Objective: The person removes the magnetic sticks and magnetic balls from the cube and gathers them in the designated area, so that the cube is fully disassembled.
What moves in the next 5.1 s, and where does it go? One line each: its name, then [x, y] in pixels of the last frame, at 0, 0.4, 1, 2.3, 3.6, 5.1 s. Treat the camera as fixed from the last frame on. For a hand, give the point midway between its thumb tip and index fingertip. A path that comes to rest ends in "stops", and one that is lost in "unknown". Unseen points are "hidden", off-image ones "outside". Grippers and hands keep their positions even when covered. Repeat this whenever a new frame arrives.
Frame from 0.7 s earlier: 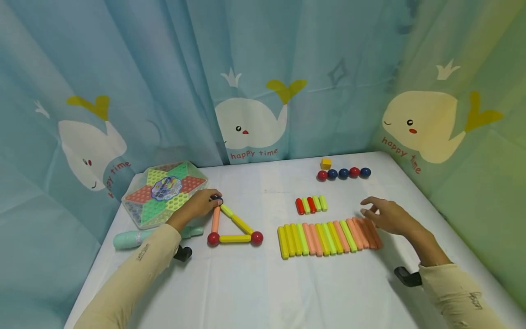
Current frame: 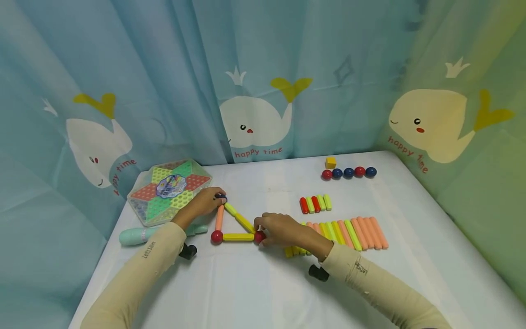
red magnetic ball: [260, 238] [260, 237] [260, 237] [311, 200] [322, 169] [316, 174]
right hand: [268, 240] [266, 241] [264, 240] [318, 201] [331, 170] [329, 172]

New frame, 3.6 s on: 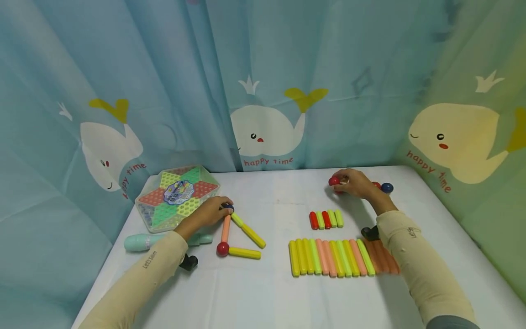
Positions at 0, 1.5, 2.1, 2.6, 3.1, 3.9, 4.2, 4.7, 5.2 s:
red magnetic ball: [334, 182] [328, 187] [323, 186] stops
long yellow magnetic stick: [254, 237] [254, 237] [254, 237] [254, 237] [256, 238] [274, 229] [344, 236] [415, 252] [404, 252]
right hand: [344, 183] [341, 185] [335, 183] [289, 208] [255, 232] [275, 221] [341, 223] [416, 241] [407, 240]

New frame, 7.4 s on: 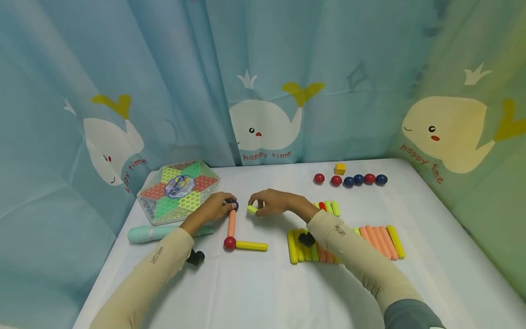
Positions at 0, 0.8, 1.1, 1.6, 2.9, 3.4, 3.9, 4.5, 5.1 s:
short lime-green magnetic stick: [253, 209] [348, 206] [344, 209] stops
long yellow magnetic stick: [251, 246] [251, 246] [251, 246] [251, 246] [254, 247] [282, 246] stops
right hand: [263, 211] [353, 207] [351, 206] [351, 200] [253, 243] [286, 235] [291, 235] [292, 235] [288, 231]

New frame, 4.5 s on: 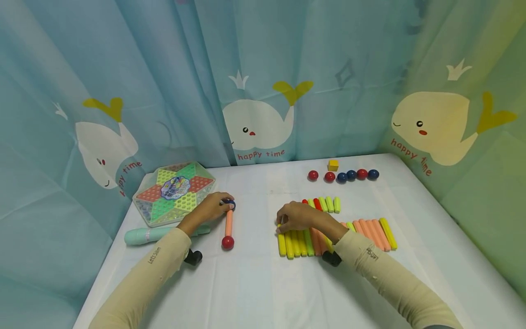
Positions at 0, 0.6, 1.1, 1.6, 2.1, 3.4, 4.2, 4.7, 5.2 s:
dark blue magnetic ball: [230, 205] [230, 204] [230, 206] [239, 206] [259, 214] [292, 192] [304, 171] stops
red magnetic ball: [228, 242] [228, 242] [228, 242] [230, 240] [228, 230] [230, 228] stops
long pink magnetic stick: [229, 223] [229, 223] [229, 223] [234, 222] [243, 223] [246, 224] stops
left hand: [243, 204] [244, 203] [236, 207] [244, 232] [244, 230] [248, 229] stops
right hand: [288, 231] [284, 227] [284, 222] [268, 207] [264, 217] [298, 194] [311, 172] stops

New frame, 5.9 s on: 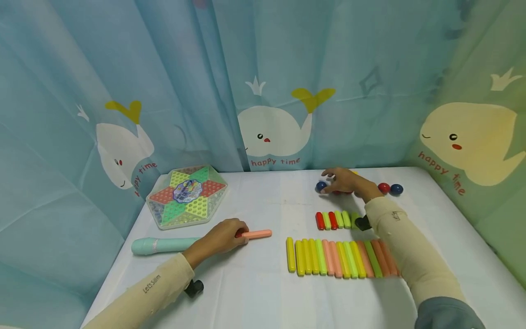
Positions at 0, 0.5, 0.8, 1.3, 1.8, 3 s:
red magnetic ball: [240, 235] [238, 235] [238, 236] [245, 232] [251, 227] [356, 204]
long pink magnetic stick: [257, 234] [257, 234] [256, 238] [250, 255] [247, 248] [274, 252]
left hand: [258, 238] [255, 238] [253, 239] [259, 235] [258, 246] [289, 244]
right hand: [331, 185] [323, 188] [314, 196] [296, 208] [267, 230] [364, 207]

